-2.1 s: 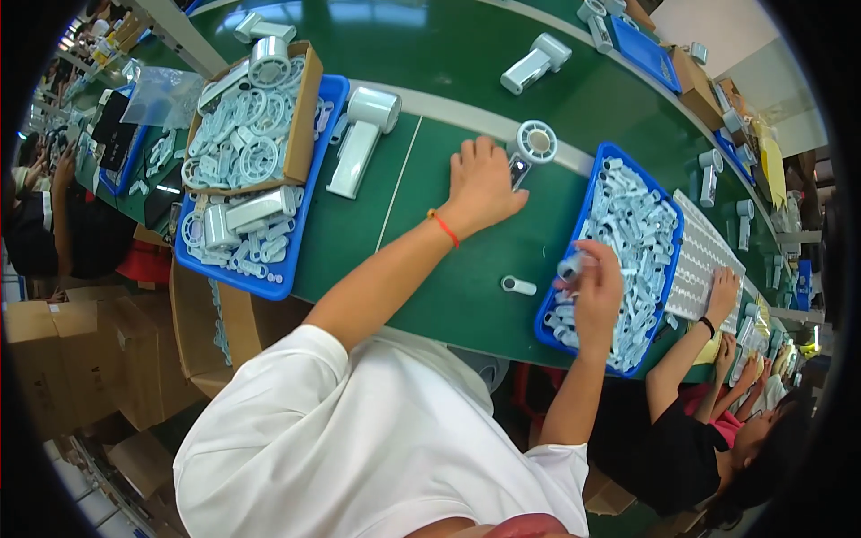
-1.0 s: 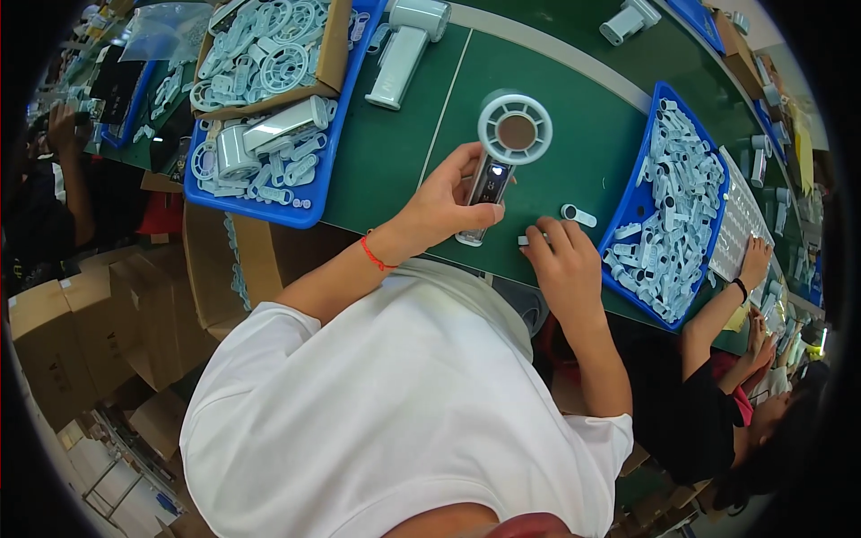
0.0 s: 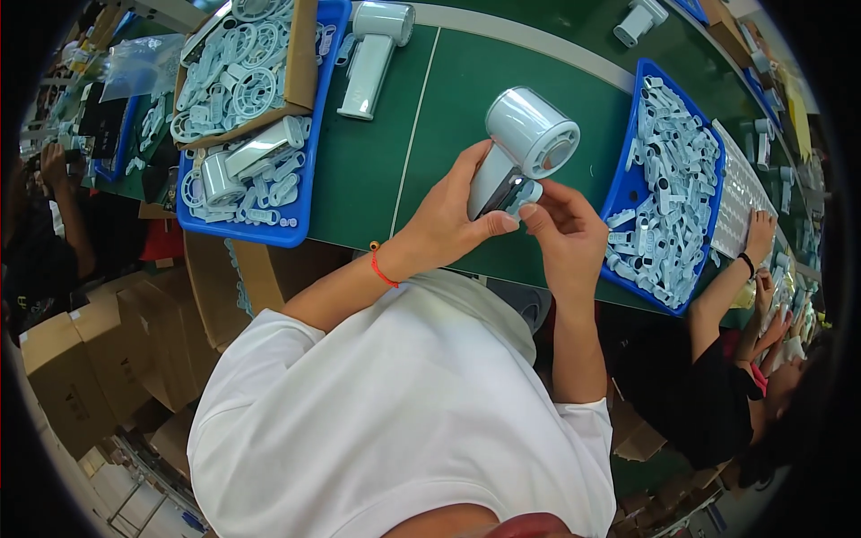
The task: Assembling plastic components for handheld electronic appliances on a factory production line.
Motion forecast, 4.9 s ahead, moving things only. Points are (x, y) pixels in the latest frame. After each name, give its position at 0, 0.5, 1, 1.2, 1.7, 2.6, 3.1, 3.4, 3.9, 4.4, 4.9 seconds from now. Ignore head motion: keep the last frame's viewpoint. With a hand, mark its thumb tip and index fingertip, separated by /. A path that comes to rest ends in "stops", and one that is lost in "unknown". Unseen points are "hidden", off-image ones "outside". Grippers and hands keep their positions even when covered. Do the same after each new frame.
pale blue handheld fan: (513, 161) (512, 173) (510, 172) (513, 171) (529, 182) (519, 160) (483, 194) (485, 192) (492, 198) (528, 160) (522, 1)
small pale blue cover plate with hole: (525, 196) (518, 203) (518, 203) (519, 200) (523, 208) hidden hidden hidden hidden (531, 182) (514, 8)
left hand: (520, 229)/(490, 144) (516, 237)/(492, 150) (512, 232)/(491, 156) (515, 230)/(495, 157) (522, 240)/(516, 180) (497, 281)/(500, 277) (488, 218)/(503, 180) (490, 206)/(498, 182) (498, 215)/(482, 152) (521, 192)/(519, 157) (517, 34)/(515, 35)
right hand: (523, 207)/(532, 182) (521, 209)/(532, 196) (523, 210)/(534, 201) (522, 207)/(534, 200) (533, 205)/(532, 164) (499, 191)/(516, 162) (515, 229)/(520, 182) (514, 222)/(521, 181) (512, 227)/(527, 183) (525, 212)/(515, 177) (617, 198)/(630, 176)

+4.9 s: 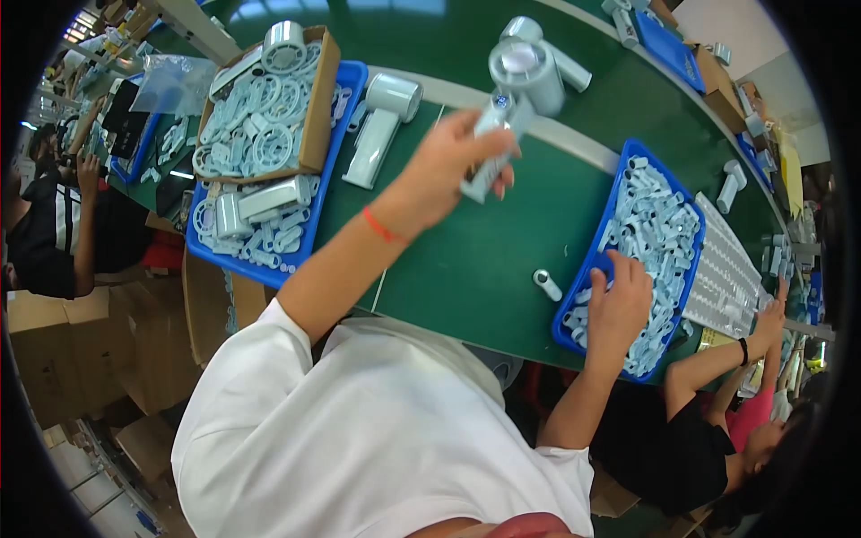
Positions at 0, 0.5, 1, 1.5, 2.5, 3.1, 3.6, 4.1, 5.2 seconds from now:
pale blue handheld fan: (506, 108) (636, 138) stops
pale blue handheld fan: (549, 52) (549, 52) (542, 67) (490, 244) (504, 248) (506, 248) (504, 247) (509, 244) (516, 264)
small pale blue cover plate with hole: (498, 114) (494, 3) (494, 3) hidden hidden hidden hidden hidden hidden
small pale blue cover plate with hole: (548, 285) (540, 281) (533, 277) (509, 284) (502, 282) (503, 283) (501, 281) (505, 278) (497, 295)
left hand: (507, 125)/(508, 121) (551, 38)/(540, 9) (565, 89)/(559, 74) (481, 285)/(491, 241) (496, 304)/(485, 231) (497, 310)/(492, 235) (492, 301)/(485, 232) (498, 302)/(489, 234) (500, 315)/(503, 262)
right hand: (589, 274)/(603, 254) (531, 285)/(530, 262) (540, 277)/(542, 250) (517, 283)/(519, 255) (502, 282)/(511, 277) (505, 283)/(516, 273) (501, 278)/(512, 277) (506, 276)/(518, 275) (512, 286)/(513, 234)

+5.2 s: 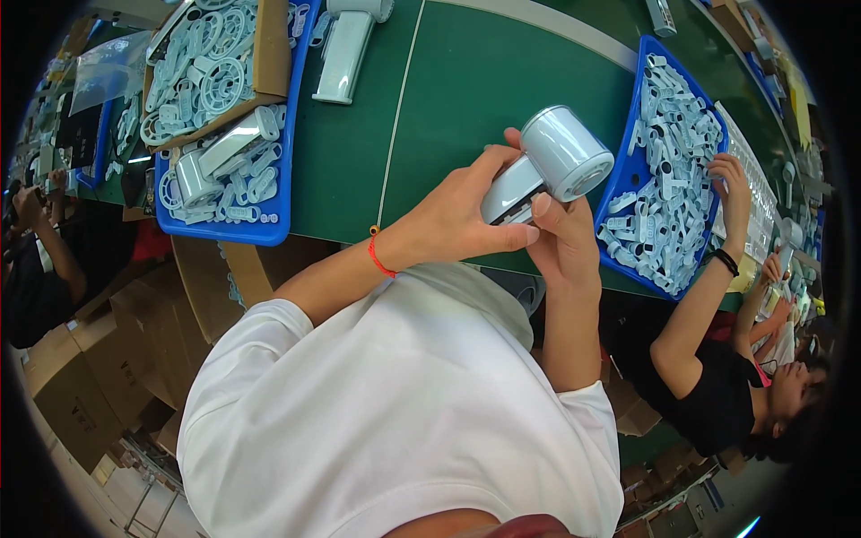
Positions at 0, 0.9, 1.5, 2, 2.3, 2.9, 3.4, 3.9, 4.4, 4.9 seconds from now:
pale blue handheld fan: (538, 172) (524, 178) (533, 151) (581, 194) (524, 144) (491, 139) (509, 140) (541, 127) outside outside
small pale blue cover plate with hole: (526, 210) (514, 208) (529, 185) hidden hidden hidden (521, 169) (533, 153) (472, 6) outside
small pale blue cover plate with hole: hidden hidden hidden hidden hidden hidden hidden hidden (611, 196) (637, 181)
left hand: (529, 234)/(523, 170) (523, 227)/(511, 172) (527, 208)/(519, 161) (476, 190)/(469, 151) (495, 294)/(505, 288) (498, 176)/(511, 143) (504, 171)/(460, 83) (535, 159)/(529, 118) outside outside
right hand: (545, 197)/(532, 137) (527, 201)/(518, 144) (567, 171)/(531, 131) (526, 175)/(553, 146) (493, 161)/(517, 134) (523, 187)/(530, 143) (519, 188)/(543, 142) (526, 187)/(543, 141) (624, 204)/(623, 187) (628, 203)/(634, 164)

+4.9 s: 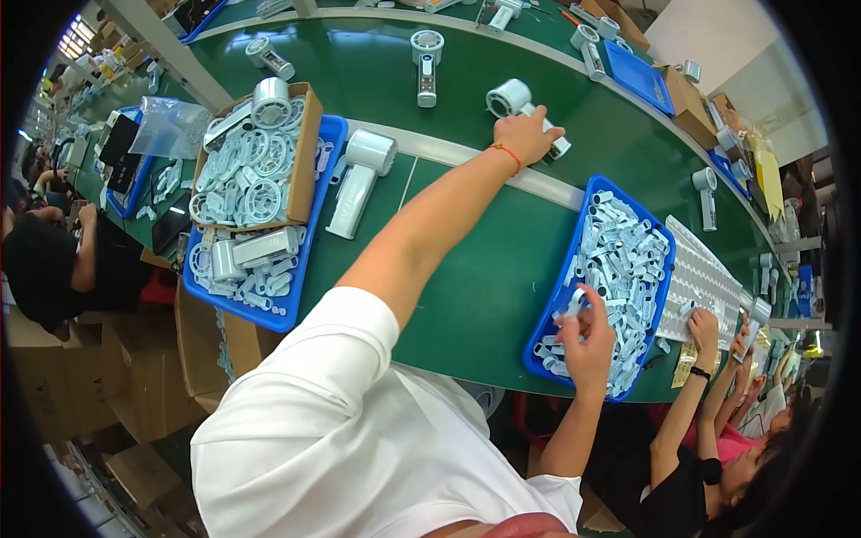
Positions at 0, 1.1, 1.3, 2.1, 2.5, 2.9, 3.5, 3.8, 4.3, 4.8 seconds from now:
pale blue handheld fan: (525, 116) (453, 261) (460, 277) (484, 281) (488, 284) (487, 287) (497, 291) (496, 295) (502, 303) (508, 333)
small pale blue cover plate with hole: (574, 305) (497, 315) (484, 316) (482, 314) (484, 315) (483, 317) (491, 320) (488, 325) (493, 325) hidden
left hand: (561, 136)/(543, 113) (459, 317)/(454, 259) (466, 335)/(457, 266) (477, 336)/(466, 266) (477, 334)/(470, 271) (477, 337)/(469, 280) (482, 339)/(476, 285) (482, 343)/(478, 292) (487, 347)/(493, 306) (450, 313)/(438, 269)
right hand: (566, 323)/(573, 291) (502, 315)/(506, 283) (486, 318)/(491, 291) (479, 316)/(491, 310) (484, 313)/(494, 311) (487, 311)/(493, 316) (496, 311)/(493, 335) (497, 313)/(490, 339) (505, 325)/(498, 281) (461, 314)/(507, 273)

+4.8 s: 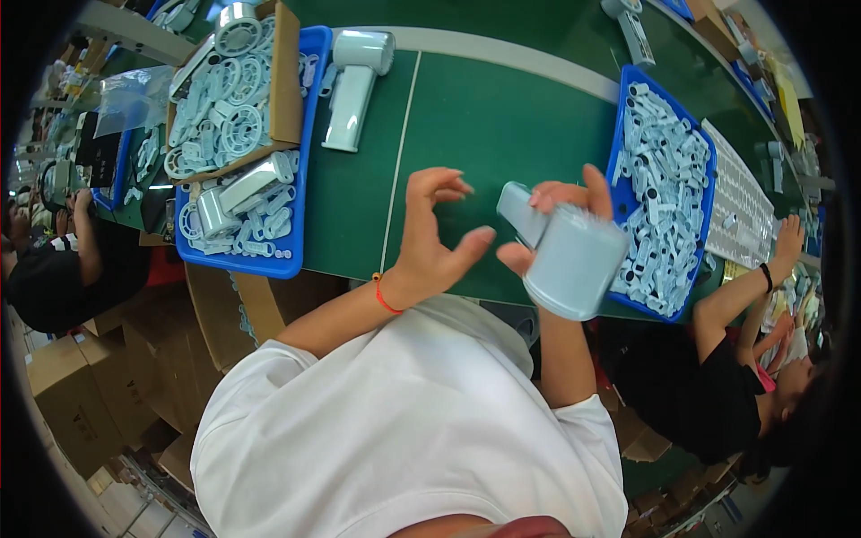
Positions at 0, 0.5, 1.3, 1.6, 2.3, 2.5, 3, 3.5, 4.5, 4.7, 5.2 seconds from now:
pale blue handheld fan: (560, 245) (474, 182) (496, 187) (493, 183) (497, 188) (501, 181) (522, 69) outside hidden hidden hidden
pale blue handheld fan: hidden hidden hidden hidden hidden (572, 6) (572, 6) (572, 6) (472, 205) (505, 194) (514, 196)
small pale blue cover plate with hole: hidden hidden hidden hidden hidden (518, 213) (521, 95) outside hidden hidden hidden
small pale blue cover plate with hole: hidden hidden hidden hidden hidden hidden hidden (620, 213) (534, 232) (527, 234) (521, 239)
left hand: (485, 226)/(465, 173) (471, 274)/(478, 270) (491, 220)/(503, 186) (488, 208)/(504, 178) (492, 212)/(512, 181) (507, 209)/(484, 140) (555, 124)/(518, 84) outside (497, 259)/(484, 202) (528, 270)/(499, 185) (522, 271)/(495, 182)
right hand: (502, 224)/(551, 169) (481, 217)/(492, 173) (510, 228)/(527, 188) (510, 223)/(526, 185) (513, 224)/(527, 188) (518, 226)/(529, 191) (613, 222)/(614, 207) (622, 225)/(628, 207) (535, 239)/(537, 204) (527, 243)/(535, 210) (523, 238)/(530, 223)

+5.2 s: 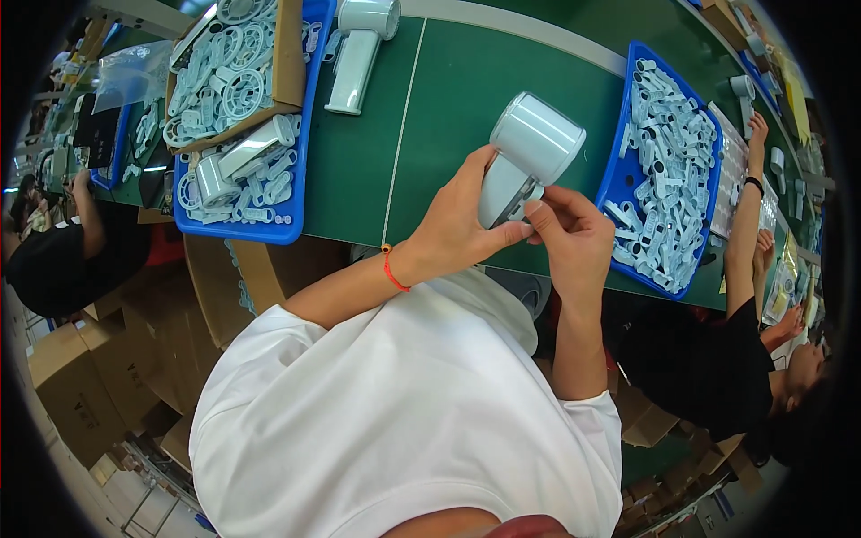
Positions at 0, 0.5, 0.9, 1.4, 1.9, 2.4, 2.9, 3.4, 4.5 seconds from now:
pale blue handheld fan: (519, 161) (518, 166) (524, 163) (584, 206) (522, 134) (486, 181) (489, 178) (523, 156) outside
small pale blue cover plate with hole: (527, 203) (517, 203) (522, 199) hidden hidden hidden (511, 204) (522, 181) outside
left hand: (528, 235)/(501, 145) (518, 223)/(501, 158) (520, 221)/(508, 165) (465, 184)/(454, 128) (461, 242)/(476, 241) (495, 210)/(505, 171) (486, 197)/(453, 121) (527, 200)/(524, 155) outside
right hand: (530, 201)/(536, 188) (518, 197)/(527, 183) (543, 190)/(522, 161) (506, 186)/(532, 155) (488, 166)/(507, 130) (512, 213)/(520, 171) (511, 220)/(528, 176) (515, 214)/(526, 170) (628, 200)/(629, 180)

